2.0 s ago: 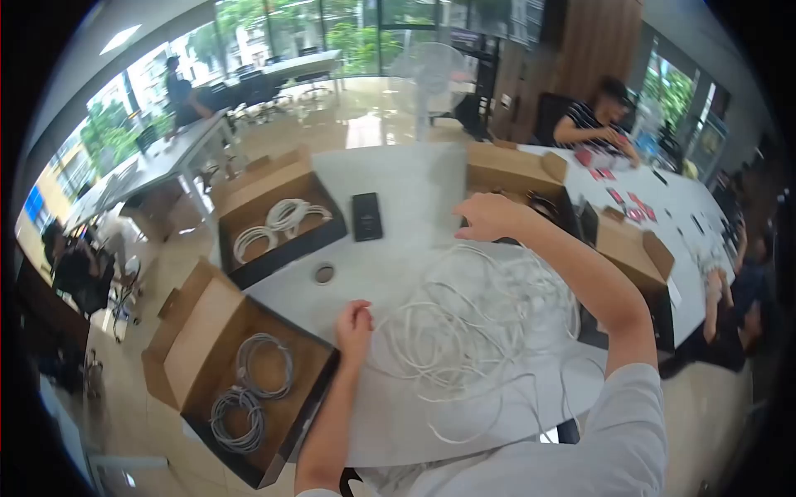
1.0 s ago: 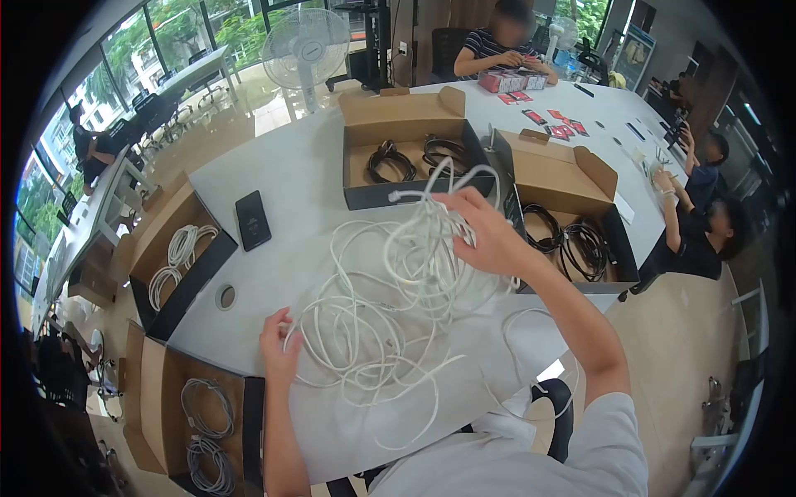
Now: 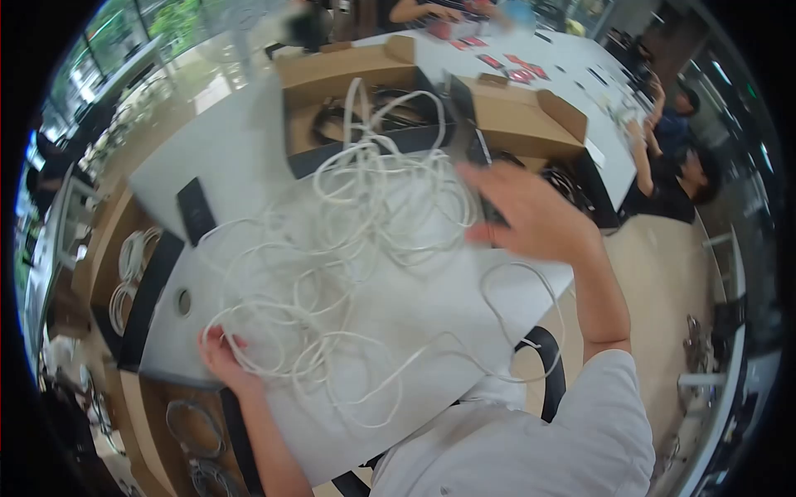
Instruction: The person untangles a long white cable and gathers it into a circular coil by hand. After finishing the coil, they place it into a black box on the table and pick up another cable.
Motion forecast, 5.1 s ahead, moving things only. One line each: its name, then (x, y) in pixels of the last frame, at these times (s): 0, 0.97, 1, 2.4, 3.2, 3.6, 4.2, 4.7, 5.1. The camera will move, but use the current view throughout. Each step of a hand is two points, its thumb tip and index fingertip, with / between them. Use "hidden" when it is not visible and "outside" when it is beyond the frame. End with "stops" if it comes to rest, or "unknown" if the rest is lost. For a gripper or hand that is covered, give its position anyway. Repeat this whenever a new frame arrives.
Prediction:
long white cable: (305, 335) (300, 344) (301, 351) (595, 308) (549, 375) (433, 477) (356, 441) (470, 400) (497, 407)
left hand: (208, 336)/(211, 324) (181, 419)/(171, 404) (179, 431)/(167, 417) (424, 466)/(347, 481) (560, 495)/(566, 495) outside outside outside/(337, 488) (493, 473)/(497, 439)
right hand: (472, 238)/(469, 169) (471, 334)/(474, 325) (477, 333)/(481, 324) (653, 336)/(648, 327) (609, 405)/(606, 394) (526, 488)/(504, 479) (619, 300)/(612, 295) (640, 392)/(597, 373) (580, 459)/(539, 450)

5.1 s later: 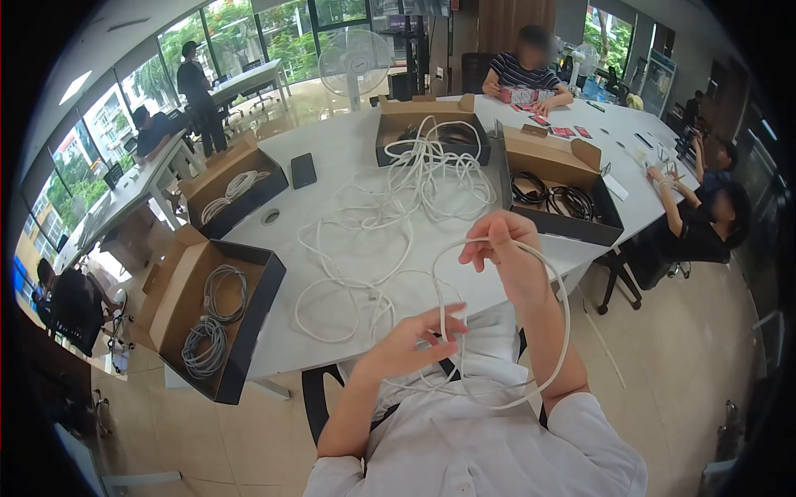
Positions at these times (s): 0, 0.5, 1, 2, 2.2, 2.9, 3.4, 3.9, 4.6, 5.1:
long white cable: (479, 317) (401, 278) (399, 307) (420, 327) (412, 324) (426, 306) (421, 292) (424, 301) (429, 285) (432, 287)
left hand: (454, 349)/(464, 306) (384, 294)/(396, 290) (421, 300)/(422, 279) (377, 298)/(377, 273) (436, 317)/(441, 296) (406, 287)/(420, 307) (393, 276)/(404, 277) (410, 297)/(436, 297) (396, 271)/(406, 286) (408, 271)/(416, 292)
right hand: (496, 221)/(473, 238) (509, 239)/(474, 238) (478, 286)/(455, 275) (464, 296)/(462, 312) (442, 318)/(443, 327) (483, 243)/(471, 249) (462, 262)/(445, 258) (471, 260)/(452, 273) (458, 271)/(448, 269) (461, 257)/(448, 269)

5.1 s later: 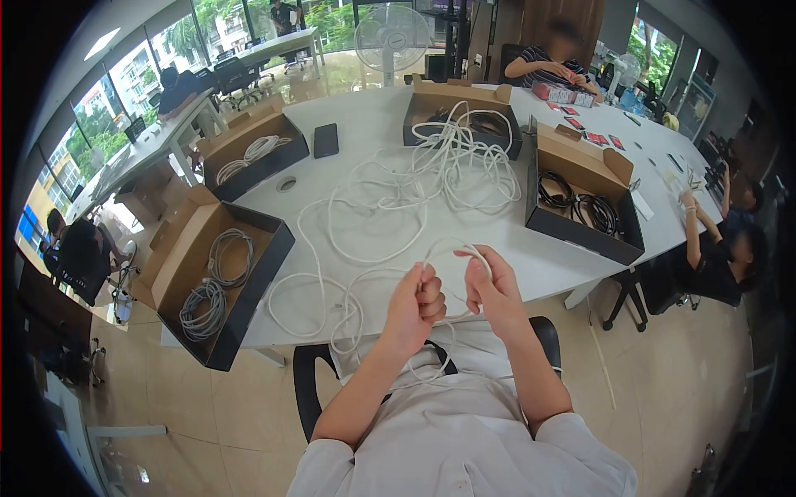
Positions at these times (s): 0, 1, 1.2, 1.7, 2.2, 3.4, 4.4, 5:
long white cable: (442, 283) (476, 273) (491, 267) (467, 279) (442, 278) (478, 239) (495, 238) (483, 257)
left hand: (418, 262)/(423, 285) (442, 280)/(439, 238) (435, 274)/(421, 235) (437, 254)/(457, 277) (414, 255)/(432, 247) (414, 252)/(452, 263) (444, 313)/(459, 273) (462, 261)/(469, 264)
right hand: (476, 257)/(461, 267) (524, 235)/(532, 269) (539, 229)/(544, 265) (475, 285)/(493, 295) (443, 310)/(449, 287) (509, 235)/(512, 229) (538, 200)/(526, 218) (507, 218)/(502, 231)

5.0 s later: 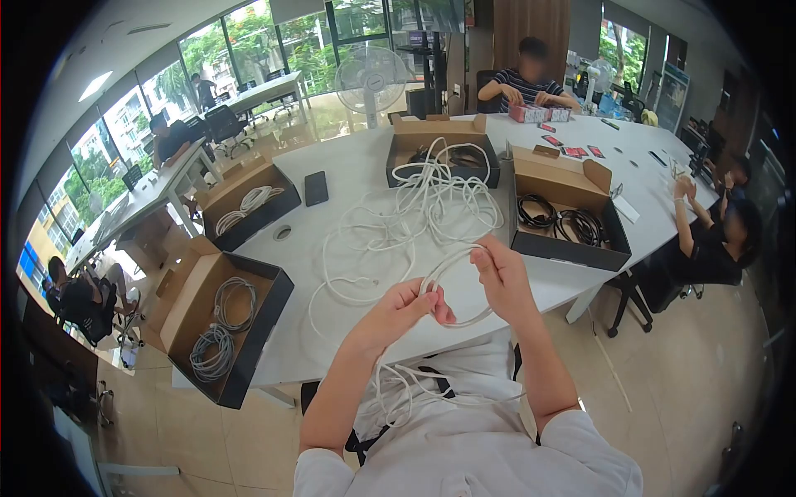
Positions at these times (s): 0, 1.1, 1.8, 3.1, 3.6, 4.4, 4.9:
long white cable: (458, 286) (320, 257) (422, 304) (454, 315) (445, 326) (522, 333) (504, 298)
left hand: (438, 292)/(445, 294) (288, 242)/(306, 252) (377, 278)/(379, 306) (423, 289)/(424, 322) (412, 300)/(413, 331) (502, 354)/(529, 344) (496, 300)/(494, 307)
right hand: (476, 248)/(474, 260) (410, 346)/(402, 320) (463, 274)/(446, 267) (489, 291)/(474, 300) (491, 303)/(467, 312) (494, 364)/(498, 364) (522, 292)/(522, 298)

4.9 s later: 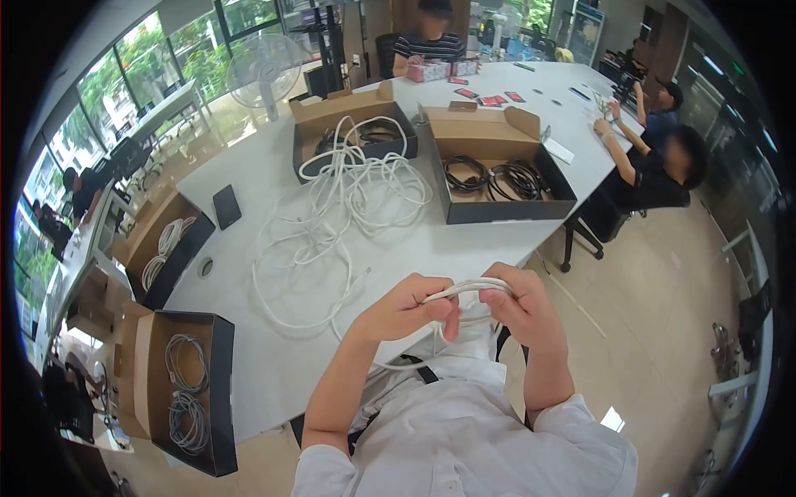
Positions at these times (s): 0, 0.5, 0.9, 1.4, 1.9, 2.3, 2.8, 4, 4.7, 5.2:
long white cable: (463, 304) (338, 239) (210, 254) (213, 298) (255, 315) (334, 296) (319, 300) (364, 321) (387, 321) (381, 321)
left hand: (455, 314)/(453, 314) (280, 221)/(295, 239) (163, 279)/(177, 297) (168, 320)/(185, 337) (200, 355)/(227, 360) (342, 328)/(336, 339) (366, 320)/(343, 323) (388, 329)/(386, 309) (349, 317)/(357, 319) (341, 314)/(366, 304)
right hand: (480, 292)/(482, 297) (422, 286)/(424, 246) (411, 317)/(415, 314) (367, 337)/(362, 312) (389, 281)/(379, 294) (397, 265)/(373, 253) (368, 313)/(358, 298) (378, 352)/(359, 289) (401, 273)/(380, 279) (396, 267)/(375, 291)

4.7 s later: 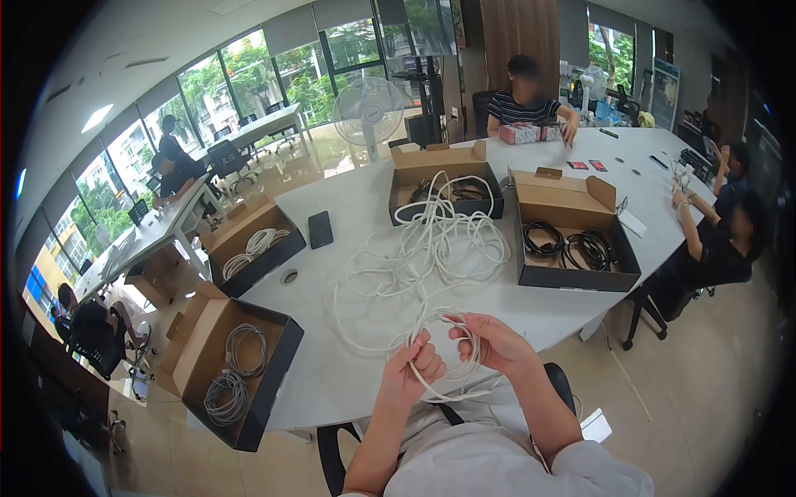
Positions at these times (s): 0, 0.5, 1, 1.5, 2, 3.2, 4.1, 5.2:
long white cable: (445, 354) (441, 353) (439, 355) (435, 365) (395, 360) (437, 385) (479, 435) (385, 355)
left hand: (414, 343)/(421, 347) (408, 339)/(432, 336) (408, 335)/(430, 341) (400, 343)/(413, 363) (348, 355)/(354, 370) (429, 373)/(436, 369) (454, 417)/(446, 405) (339, 359)/(356, 370)
right hand: (467, 316)/(449, 318) (464, 310)/(442, 327) (456, 314)/(445, 328) (449, 317)/(441, 337) (452, 357)/(452, 337) (443, 381)/(437, 387) (497, 438)/(487, 447) (420, 447)/(410, 416)

